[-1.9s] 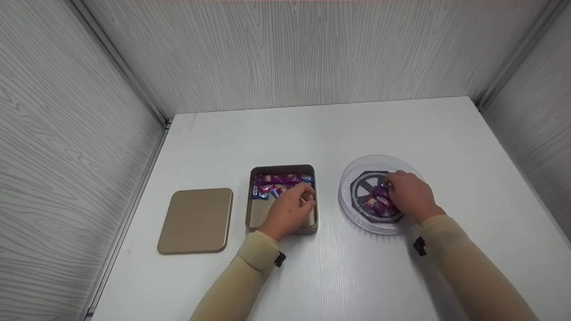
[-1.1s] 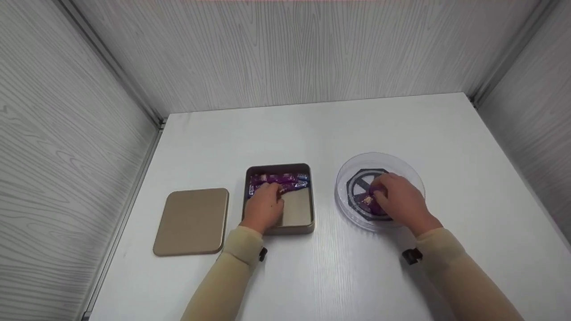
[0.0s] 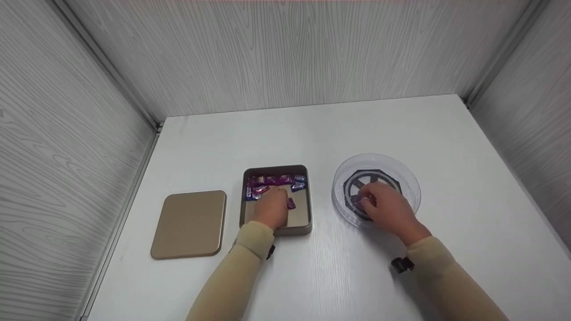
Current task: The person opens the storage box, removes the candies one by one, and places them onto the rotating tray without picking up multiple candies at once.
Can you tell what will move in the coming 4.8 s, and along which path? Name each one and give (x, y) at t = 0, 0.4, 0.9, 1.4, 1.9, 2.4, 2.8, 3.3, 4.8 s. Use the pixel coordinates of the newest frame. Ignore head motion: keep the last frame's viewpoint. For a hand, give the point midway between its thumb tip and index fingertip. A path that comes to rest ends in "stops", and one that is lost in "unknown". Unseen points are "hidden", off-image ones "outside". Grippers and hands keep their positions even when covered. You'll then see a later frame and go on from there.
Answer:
purple wrapped candy: (290, 203) (288, 203) (302, 202) (319, 200) (321, 206) (328, 207) (355, 196) (381, 177) hidden
left hand: (281, 197) (281, 198) (295, 184) (319, 190) (323, 194) (330, 197) (320, 196) (310, 194) (272, 190)
right hand: (357, 194) (353, 197) (334, 200) (320, 204) (320, 208) (329, 207) (353, 192) (380, 172) (366, 184)

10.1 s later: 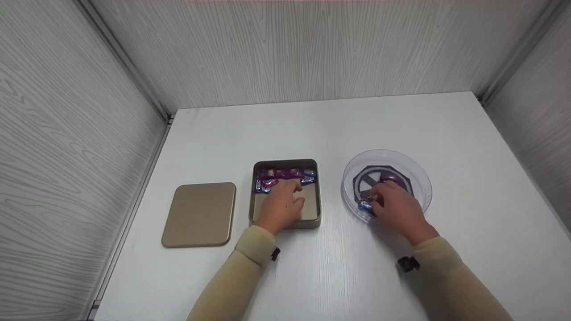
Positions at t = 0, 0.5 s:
left hand: (299, 189) (282, 182)

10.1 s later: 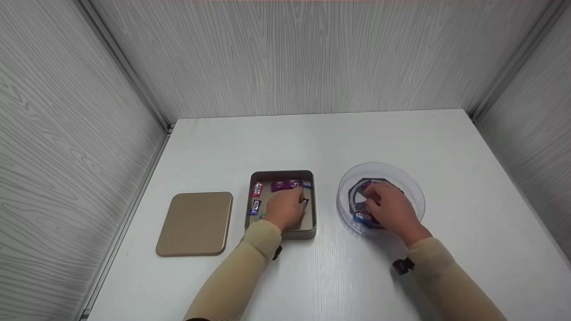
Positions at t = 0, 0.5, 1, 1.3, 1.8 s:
dark blue wrapped candy: (305, 202) (310, 202) (327, 206) (330, 204) (351, 205)
left hand: (300, 199) (307, 196) (320, 197) (329, 199) (328, 200)
right hand: (363, 193) (343, 200) (327, 205) (328, 206) (348, 201)

